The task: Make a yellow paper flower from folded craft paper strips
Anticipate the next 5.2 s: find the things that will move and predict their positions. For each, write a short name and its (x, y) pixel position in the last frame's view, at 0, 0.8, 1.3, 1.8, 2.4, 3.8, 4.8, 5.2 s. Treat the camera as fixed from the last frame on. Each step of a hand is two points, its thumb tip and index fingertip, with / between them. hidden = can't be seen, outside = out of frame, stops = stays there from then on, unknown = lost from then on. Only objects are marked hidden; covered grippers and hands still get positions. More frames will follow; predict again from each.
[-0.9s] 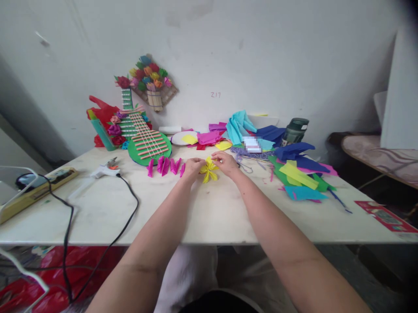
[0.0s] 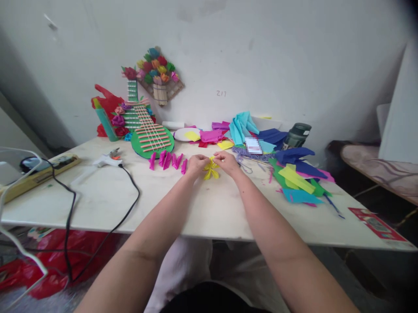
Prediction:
left hand: (210, 161)/(210, 162) (209, 162)/(209, 162) (209, 163)/(207, 164) (205, 161)/(205, 161) (205, 163)/(206, 164) (204, 169)/(207, 168) (208, 165)/(207, 166) (204, 166)/(204, 166)
right hand: (214, 160)/(215, 162) (213, 163)/(212, 163) (212, 162)/(211, 164) (209, 160)/(209, 162) (207, 162)/(207, 164) stops

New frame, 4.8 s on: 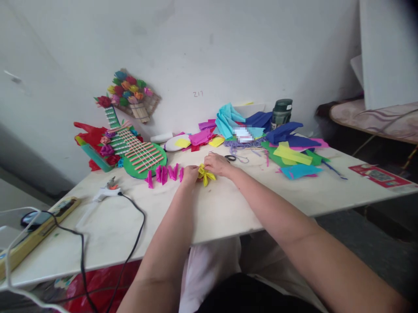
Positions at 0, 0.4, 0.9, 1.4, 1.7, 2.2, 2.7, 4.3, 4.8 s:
yellow paper flower: (205, 175) (202, 175) (201, 170) (199, 172) (199, 170) (203, 167) (205, 167) (211, 163) hidden
left hand: (204, 167)/(203, 169) (200, 170)/(200, 169) (201, 162)/(200, 166) (199, 168)/(199, 167) (199, 166)/(199, 166) (198, 155)/(203, 159) (211, 166)/(206, 165) (215, 160)/(211, 161) unknown
right hand: (205, 167)/(205, 169) (201, 168)/(202, 169) (202, 164)/(203, 165) (200, 166)/(198, 167) (200, 165)/(200, 166) (206, 159)/(206, 160) (208, 159)/(209, 162) (213, 155)/(213, 153) unknown

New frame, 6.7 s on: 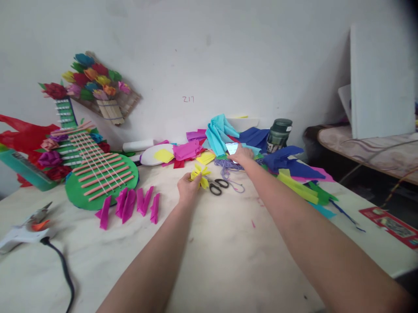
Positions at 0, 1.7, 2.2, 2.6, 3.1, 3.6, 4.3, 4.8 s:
yellow paper flower: (201, 174) (209, 210) (208, 209) (206, 204) (204, 200) (203, 201) (201, 199) (198, 194)
smartphone: (233, 149) (242, 159) stops
left hand: (201, 174)/(199, 176) (211, 211)/(209, 207) (211, 211)/(207, 207) unknown
right hand: (228, 157)/(239, 147) (215, 206)/(211, 202) (211, 199)/(211, 199) (208, 193)/(208, 191) (209, 196)/(209, 196) (207, 192)/(208, 193) (205, 193)/(206, 191) (201, 191)/(202, 191)

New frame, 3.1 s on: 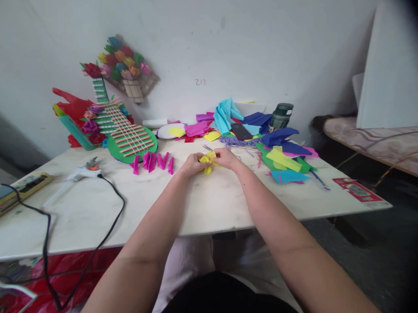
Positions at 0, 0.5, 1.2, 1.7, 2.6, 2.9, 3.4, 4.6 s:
yellow paper flower: (208, 162) (207, 162) (206, 161) (203, 157) (199, 160) (199, 160) (199, 161) (199, 152)
left hand: (210, 165)/(208, 162) (211, 162)/(207, 161) (208, 161)/(206, 160) (206, 159)/(205, 155) (201, 161)/(200, 157) (202, 163)/(202, 159) (201, 162)/(203, 158) (201, 155)/(201, 147)
right hand: (211, 159)/(212, 159) (211, 156)/(211, 157) (209, 157)/(210, 156) (206, 155)/(207, 156) (201, 155)/(202, 156) (202, 156)/(202, 157) (202, 156)/(200, 157) (205, 152)/(201, 151)

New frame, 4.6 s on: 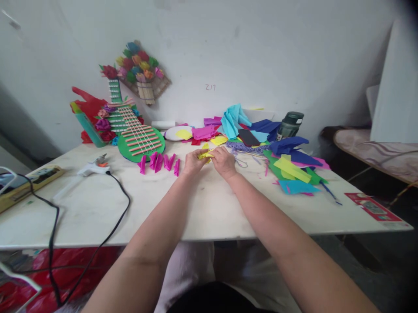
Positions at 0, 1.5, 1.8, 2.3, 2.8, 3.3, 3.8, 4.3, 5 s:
yellow paper flower: (206, 156) (207, 161) (207, 160) (208, 159) stops
right hand: (212, 156)/(208, 155) (213, 152)/(214, 158) (214, 153)/(214, 159) (215, 153)/(214, 157) stops

